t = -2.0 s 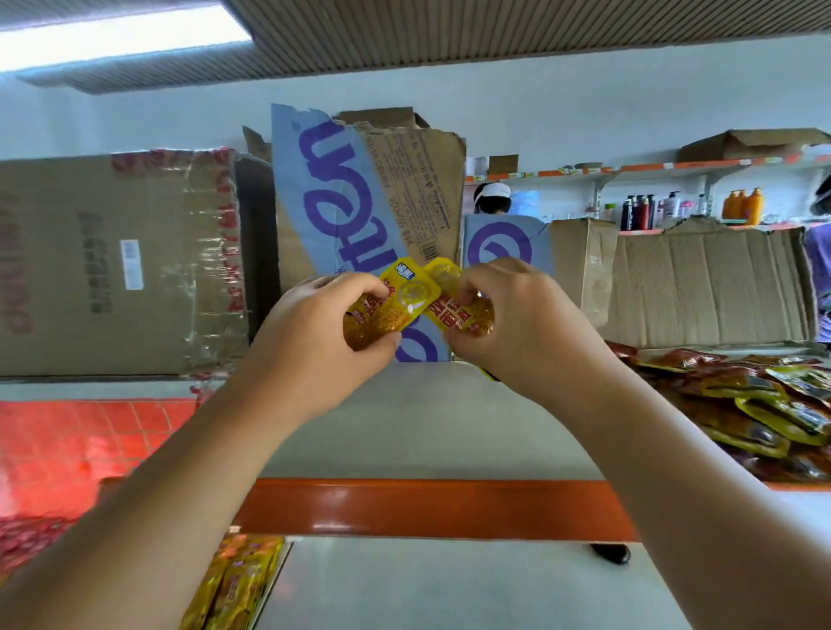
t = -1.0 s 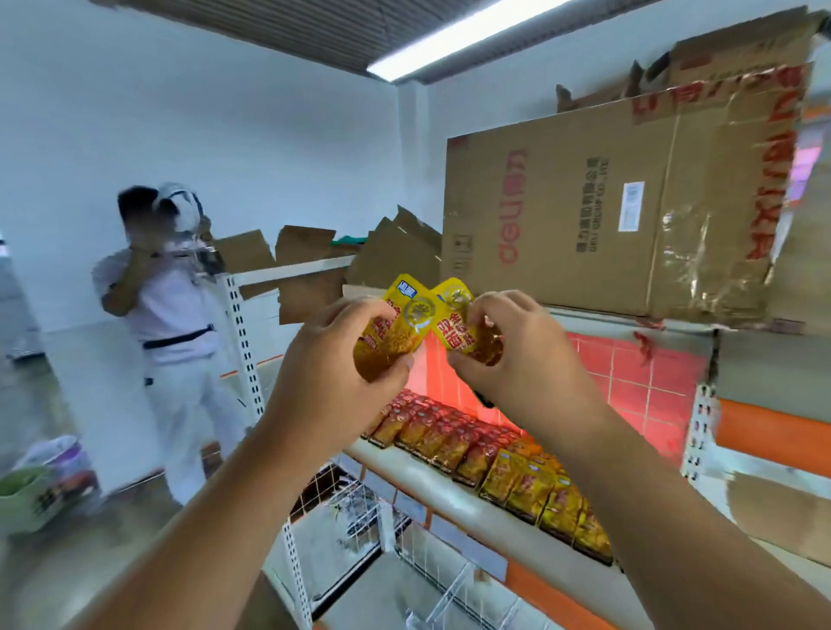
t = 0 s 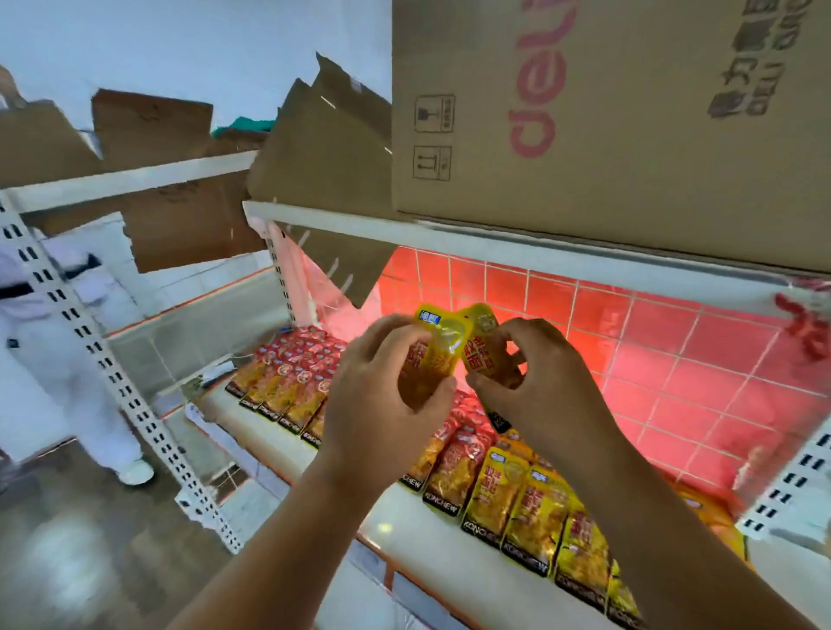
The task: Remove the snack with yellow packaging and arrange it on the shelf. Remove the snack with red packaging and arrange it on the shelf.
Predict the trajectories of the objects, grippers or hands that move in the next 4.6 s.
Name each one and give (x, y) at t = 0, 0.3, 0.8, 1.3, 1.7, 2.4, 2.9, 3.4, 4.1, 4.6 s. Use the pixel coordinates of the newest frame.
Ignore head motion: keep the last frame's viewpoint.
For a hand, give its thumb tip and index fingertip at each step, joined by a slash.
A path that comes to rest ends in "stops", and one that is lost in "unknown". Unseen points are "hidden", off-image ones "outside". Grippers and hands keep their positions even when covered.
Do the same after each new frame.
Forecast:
yellow snack packet: (432, 353) (494, 407) (503, 501) (502, 505) (501, 508) (509, 512) (509, 512) (509, 512) hidden hidden
yellow snack packet: (488, 356) (568, 412) (559, 533) (541, 523) (539, 529) (556, 537) (556, 537) (556, 537) hidden hidden
left hand: (450, 377)/(426, 335) (505, 422)/(496, 383) (513, 513)/(511, 481) (500, 514)/(503, 488) (499, 517)/(505, 486) (515, 456)/(524, 426) (610, 330)/(641, 248) unknown
right hand: (468, 380)/(485, 351) (545, 425)/(562, 401) (525, 519)/(563, 522) (510, 509)/(549, 505) (506, 510)/(547, 502) (536, 453)/(571, 445) (630, 336)/(676, 256) unknown

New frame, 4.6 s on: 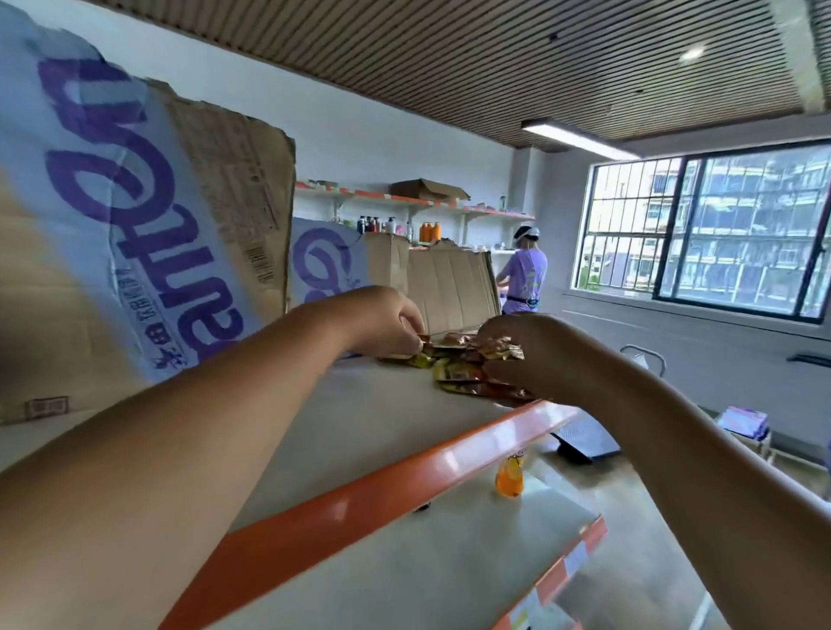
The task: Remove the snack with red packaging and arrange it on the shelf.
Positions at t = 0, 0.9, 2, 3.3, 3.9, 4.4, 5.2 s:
red snack packet: hidden hidden (364, 391) (337, 394) (324, 408) (238, 478) outside
red snack packet: hidden hidden hidden (408, 370) (410, 354) (337, 402) outside
left hand: (423, 343)/(429, 333) (406, 347)/(404, 358) (395, 368)/(366, 366) (373, 386)/(356, 371) (350, 408)/(338, 389) (209, 446)/(263, 450) outside
right hand: (481, 373)/(474, 347) (427, 331)/(424, 326) (458, 390)/(451, 367) (410, 383)/(402, 362) (411, 368)/(393, 342) (336, 416)/(317, 385) outside

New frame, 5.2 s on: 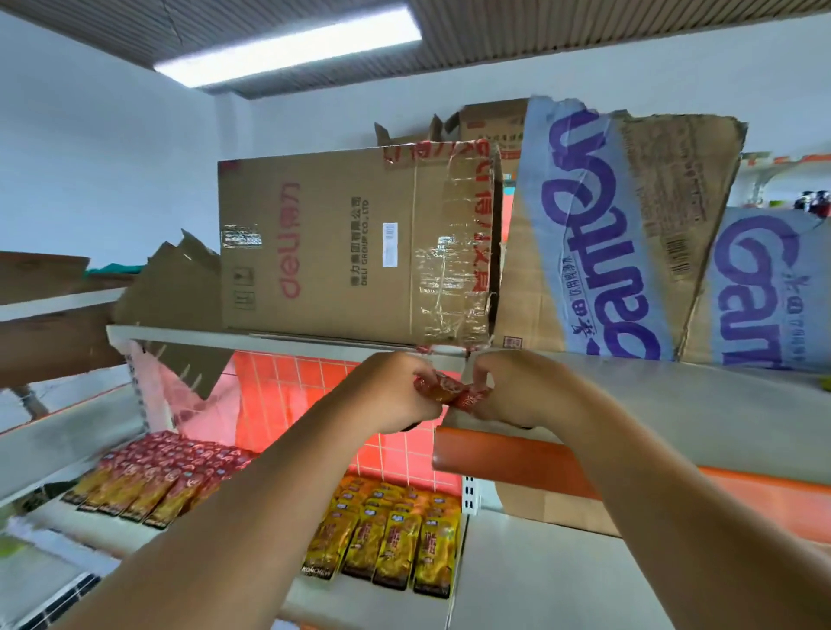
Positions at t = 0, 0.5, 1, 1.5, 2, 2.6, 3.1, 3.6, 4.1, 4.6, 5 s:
red snack packet: (436, 387) (309, 368) (153, 403) (106, 471) (146, 495) (197, 493) (189, 495) (197, 490) (194, 482) stops
red snack packet: (470, 396) (354, 370) (192, 402) (164, 466) (201, 498) (213, 512) (217, 512) stops
left hand: (433, 405)/(436, 400) (317, 393)/(316, 349) (157, 422)/(146, 388) (111, 483)/(103, 451) (154, 505)/(148, 478) (199, 511)/(203, 489) (193, 513)/(200, 495) (193, 534)/(197, 509) (196, 543)/(213, 518) stops
right hand: (472, 405)/(478, 387) (351, 384)/(366, 364) (171, 420)/(189, 401) (145, 475)/(169, 467) (187, 506)/(205, 495) (199, 509)/(225, 503) (207, 503)/(232, 498) (212, 491)/(237, 492) (226, 489)/(237, 492) (204, 535)/(222, 519) (235, 514)/(255, 488)

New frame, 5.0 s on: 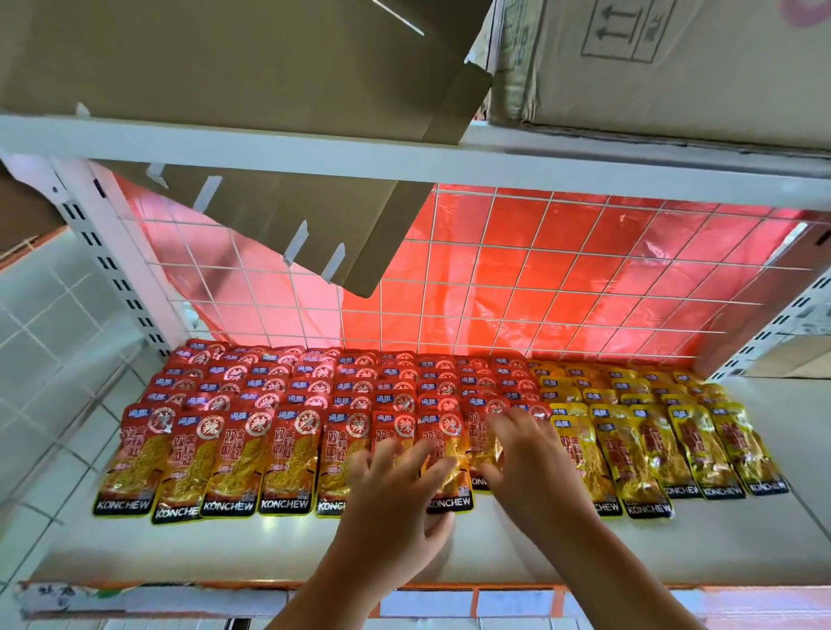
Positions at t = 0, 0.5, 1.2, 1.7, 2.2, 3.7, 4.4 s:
left hand: (453, 522)/(449, 469) (458, 524)/(451, 474) (457, 513)/(452, 461) (554, 437)/(544, 369) unknown
right hand: (479, 462)/(484, 418) (514, 462)/(479, 412) (506, 454)/(487, 412) (571, 427)/(574, 354) unknown

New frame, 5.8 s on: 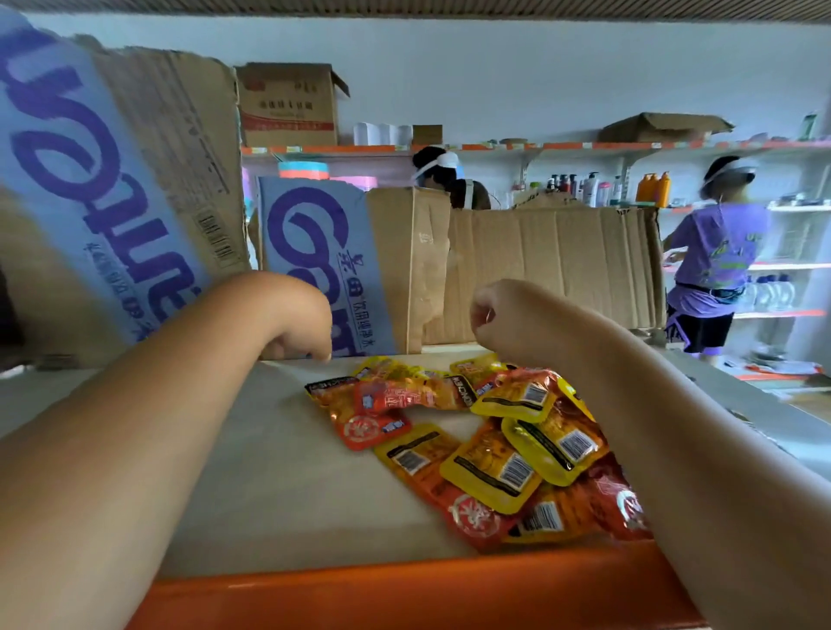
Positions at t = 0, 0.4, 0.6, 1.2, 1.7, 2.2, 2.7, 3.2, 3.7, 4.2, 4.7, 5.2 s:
red snack packet: (356, 412) (355, 421) (312, 420) (352, 421) (215, 386) outside hidden outside outside outside outside outside
red snack packet: (405, 394) (402, 393) (394, 409) (401, 370) (301, 345) outside hidden outside outside outside outside outside
left hand: (326, 359)/(316, 356) (343, 436)/(387, 385) (335, 442)/(329, 399) (350, 444)/(353, 393) (205, 425)/(192, 393) outside unknown
right hand: (482, 331)/(473, 336) (410, 417)/(418, 392) (406, 422)/(417, 401) (413, 389)/(406, 367) (305, 377)/(315, 349) outside unknown

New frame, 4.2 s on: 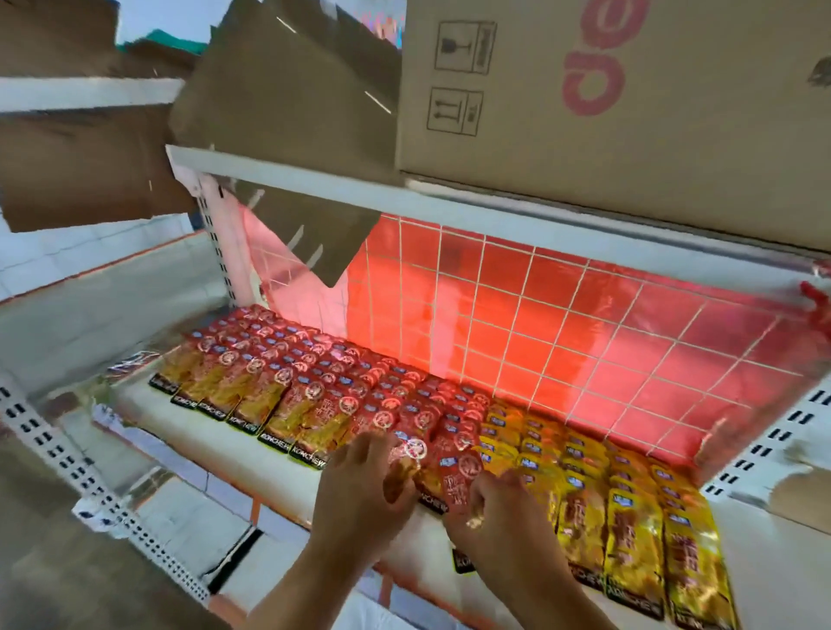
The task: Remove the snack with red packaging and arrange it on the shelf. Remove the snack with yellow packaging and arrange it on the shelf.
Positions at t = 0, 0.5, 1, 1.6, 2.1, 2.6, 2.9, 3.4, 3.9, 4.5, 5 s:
red snack packet: (401, 469) (396, 441) (396, 434) (394, 436) (394, 432) (394, 432) (394, 432) hidden hidden hidden hidden
red snack packet: (460, 488) (432, 483) (432, 465) (434, 471) (435, 469) (435, 470) (429, 476) hidden hidden hidden hidden
left hand: (408, 486)/(395, 450) (417, 467)/(406, 438) (408, 485)/(414, 456) (399, 497)/(412, 465) (396, 498)/(411, 470) (397, 499)/(411, 468) (403, 499)/(413, 465) outside/(695, 617) unknown
right hand: (446, 508)/(474, 505) (412, 498)/(443, 498) (410, 472)/(442, 472) (420, 472)/(441, 465) (423, 468)/(447, 459) (430, 464)/(453, 461) (447, 471)/(466, 477) outside unknown

